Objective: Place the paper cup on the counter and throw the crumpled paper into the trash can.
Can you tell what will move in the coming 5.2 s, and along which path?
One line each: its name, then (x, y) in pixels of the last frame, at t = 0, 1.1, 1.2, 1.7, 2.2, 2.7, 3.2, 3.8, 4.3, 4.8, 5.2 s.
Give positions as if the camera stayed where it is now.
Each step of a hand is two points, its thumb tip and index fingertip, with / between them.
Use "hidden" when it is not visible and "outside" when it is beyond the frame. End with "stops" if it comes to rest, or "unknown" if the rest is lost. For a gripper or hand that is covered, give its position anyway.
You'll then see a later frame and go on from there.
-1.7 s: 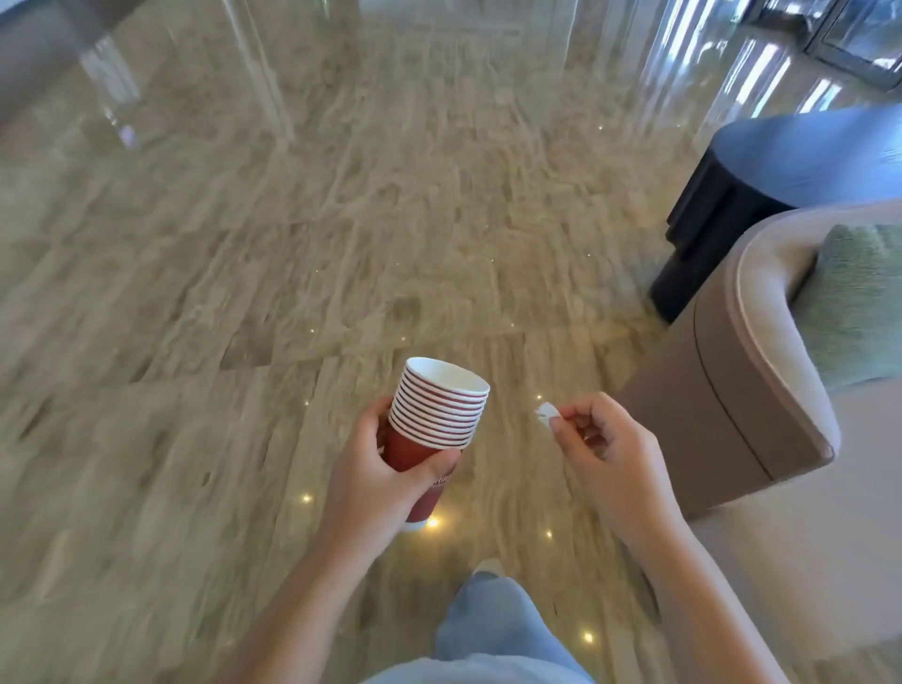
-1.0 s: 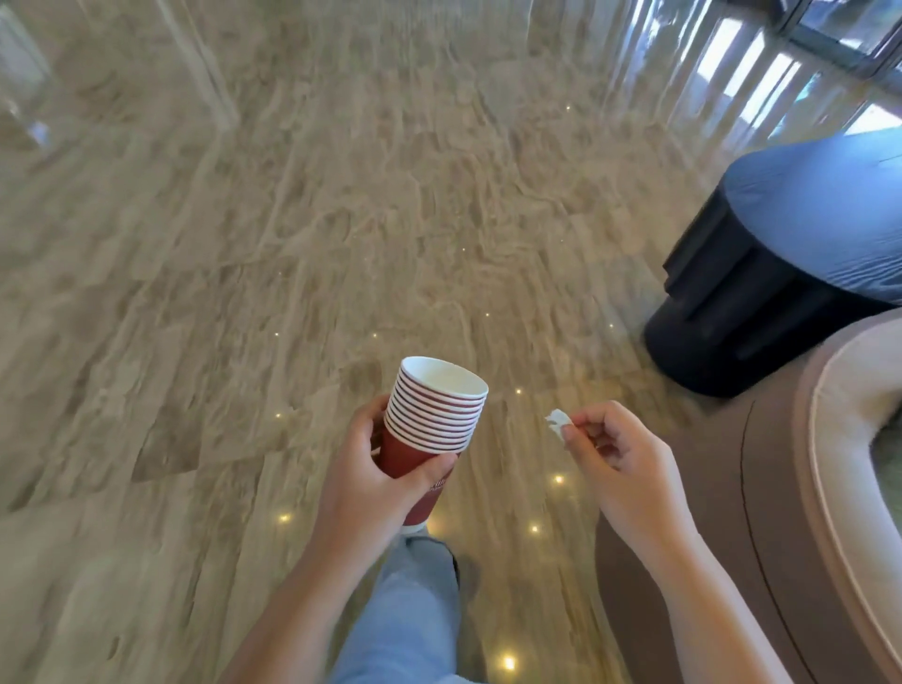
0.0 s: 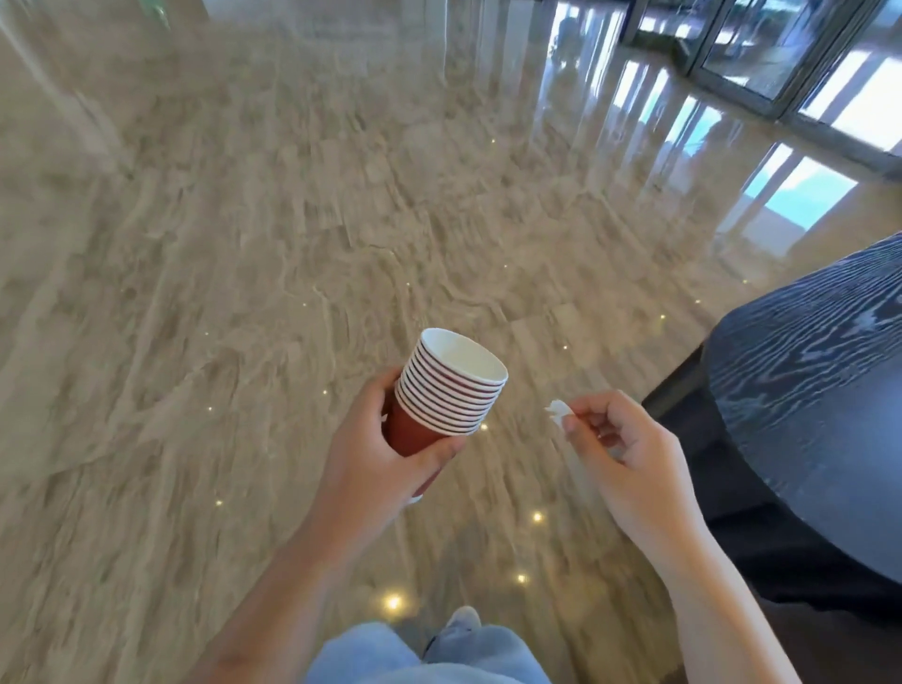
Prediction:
stack of red paper cups: (438, 406) (406, 85) (418, 66) (448, 5) outside outside outside outside outside outside outside
crumpled white paper: (558, 412) (449, 84) (458, 67) (489, 3) outside outside outside outside outside outside outside
left hand: (466, 448)/(423, 370) (415, 83)/(398, 81) (426, 62)/(411, 64) outside/(440, 4) outside outside outside outside outside outside outside
right hand: (560, 419)/(561, 421) (451, 94)/(448, 81) (459, 76)/(457, 66) (489, 9)/(489, 4) outside outside outside outside outside outside outside

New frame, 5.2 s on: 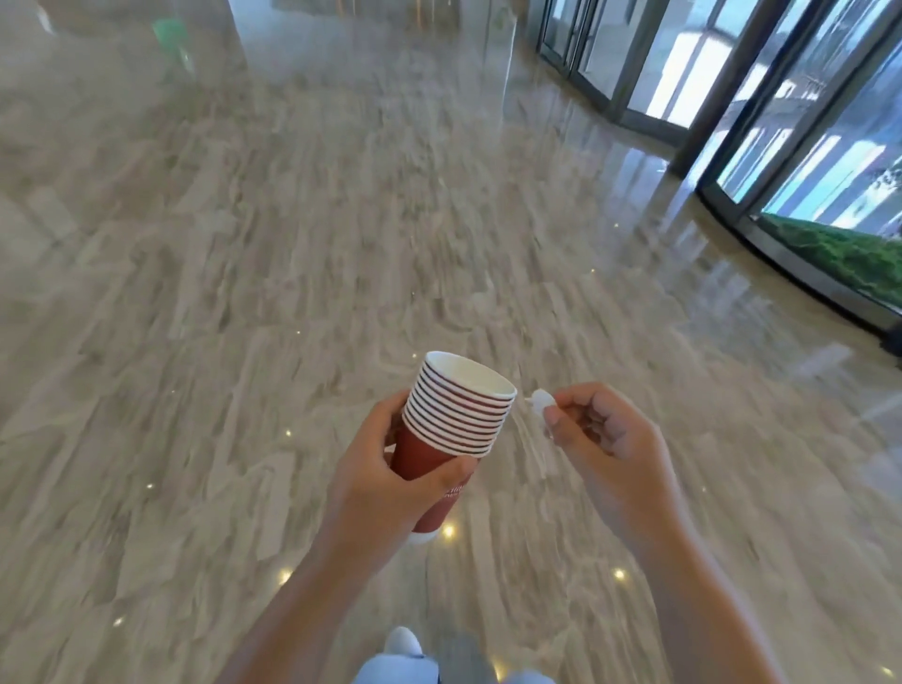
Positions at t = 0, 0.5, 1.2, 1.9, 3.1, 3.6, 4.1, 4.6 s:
stack of red paper cups: (445, 439) (473, 205) (479, 85) (475, 24) outside outside outside outside
crumpled white paper: (541, 403) (531, 198) (525, 84) (504, 22) outside outside outside outside
left hand: (468, 474)/(432, 404) (487, 212)/(459, 190) (488, 87)/(471, 80) (484, 22)/(470, 22) outside outside outside outside
right hand: (538, 411)/(540, 409) (529, 206)/(530, 196) (524, 91)/(524, 81) (504, 28)/(504, 17) outside outside outside outside

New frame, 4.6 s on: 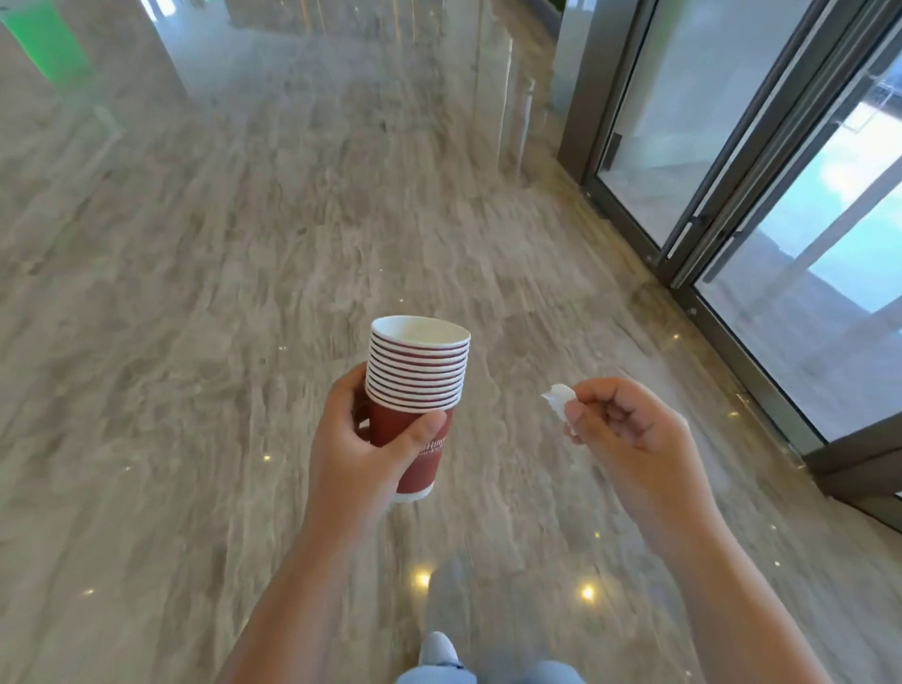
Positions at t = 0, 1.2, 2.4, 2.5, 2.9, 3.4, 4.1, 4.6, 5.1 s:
stack of red paper cups: (414, 403) (481, 61) outside outside outside outside outside outside outside
crumpled white paper: (560, 399) (526, 56) outside outside outside outside outside outside outside
left hand: (440, 427)/(393, 368) (491, 59)/(472, 57) outside outside outside outside outside outside outside
right hand: (560, 407)/(562, 408) (527, 61)/(527, 52) outside outside outside outside outside outside outside

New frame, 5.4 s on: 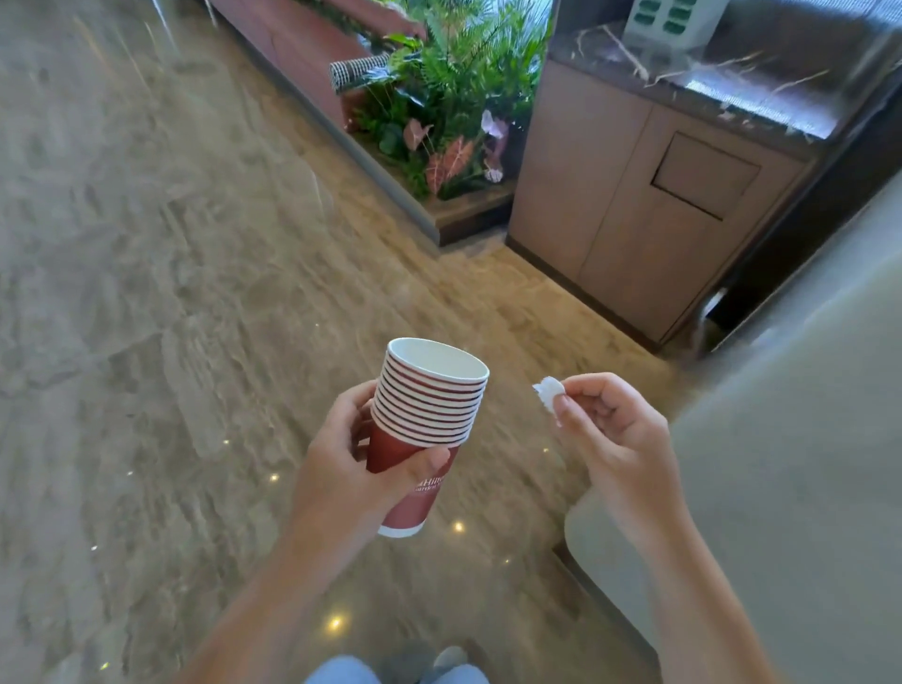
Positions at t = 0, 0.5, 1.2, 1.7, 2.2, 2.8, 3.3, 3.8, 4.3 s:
stack of red paper cups: (420, 434) (463, 235) (504, 105) (615, 45) (651, 56) (665, 24) (727, 26) (755, 31) (765, 28)
crumpled white paper: (548, 392) (533, 232) (550, 113) (660, 58) (692, 72) (701, 28) (762, 38) (794, 44) (797, 37)
left hand: (444, 467)/(402, 385) (474, 243)/(456, 214) (513, 104)/(499, 97) (624, 49)/(613, 33) (657, 55)/(650, 53) (669, 20)/(664, 21) (728, 35)/(728, 15) (755, 46)/(754, 20) (767, 44)/(761, 20)
right hand: (549, 400)/(549, 400) (534, 239)/(531, 232) (551, 119)/(549, 109) (661, 64)/(661, 54) (692, 77)/(691, 68) (701, 34)/(700, 24) (763, 41)/(763, 36) (794, 48)/(794, 41) (797, 40)/(797, 35)

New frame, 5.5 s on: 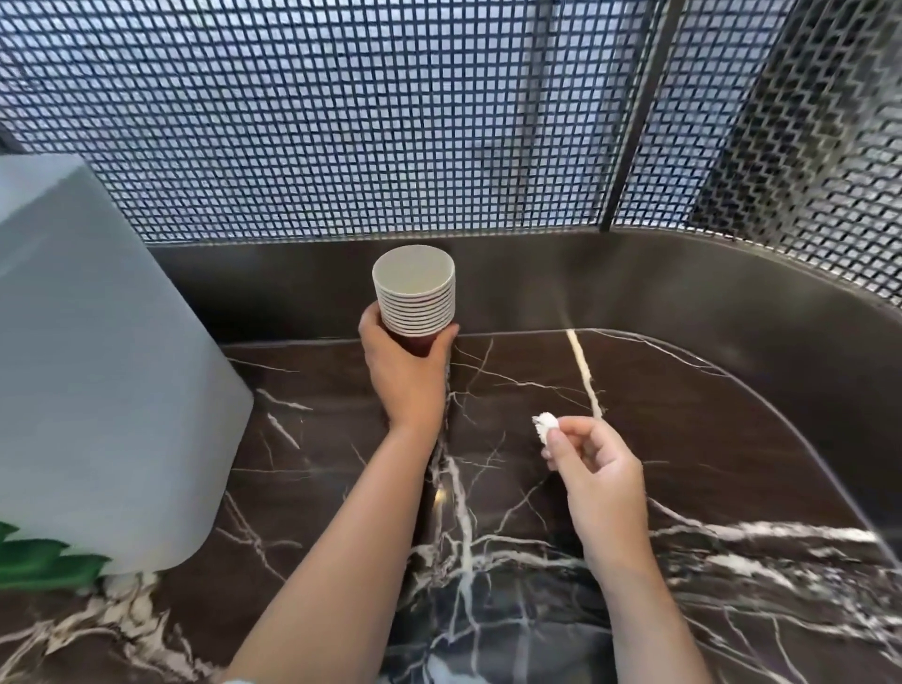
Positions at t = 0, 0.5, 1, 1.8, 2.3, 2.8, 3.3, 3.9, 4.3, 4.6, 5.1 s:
crumpled white paper: (545, 426) (553, 426) (558, 426) outside outside hidden hidden outside outside outside outside
left hand: (453, 324)/(386, 301) (453, 319)/(383, 297) (449, 343)/(360, 314) outside outside unknown
right hand: (547, 428)/(543, 429) (554, 429)/(553, 429) (561, 428)/(558, 426) outside outside unknown

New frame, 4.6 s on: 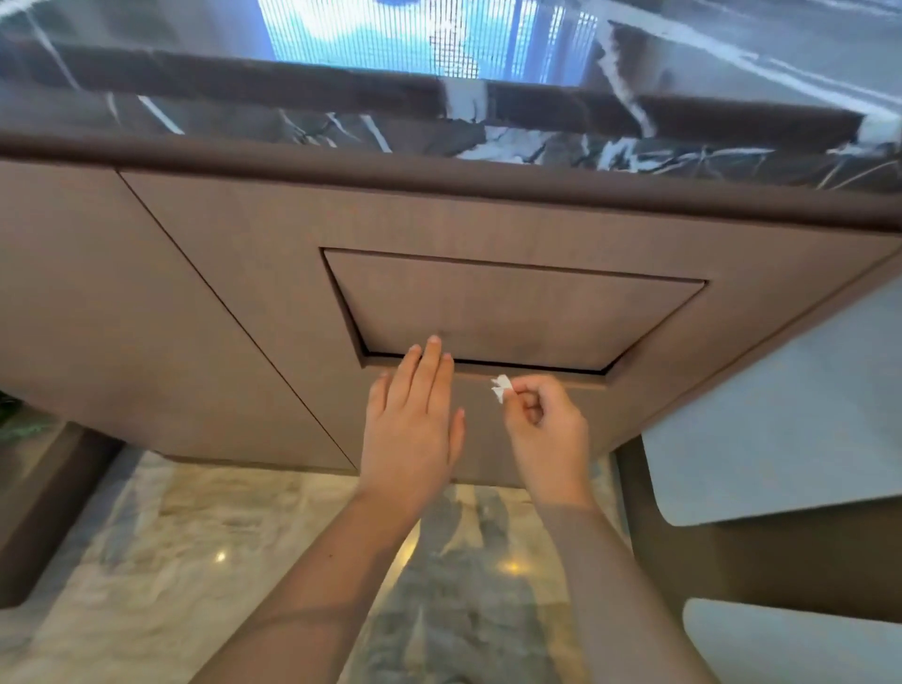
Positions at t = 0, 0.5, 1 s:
crumpled white paper: (502, 386) (512, 347) (486, 329)
brown trash bin flap: (500, 312) (508, 288) (509, 287)
left hand: (449, 422)/(436, 368) (451, 380)/(437, 323) (453, 372)/(439, 319)
right hand: (507, 388)/(501, 391) (518, 348)/(519, 347) (526, 338)/(530, 336)

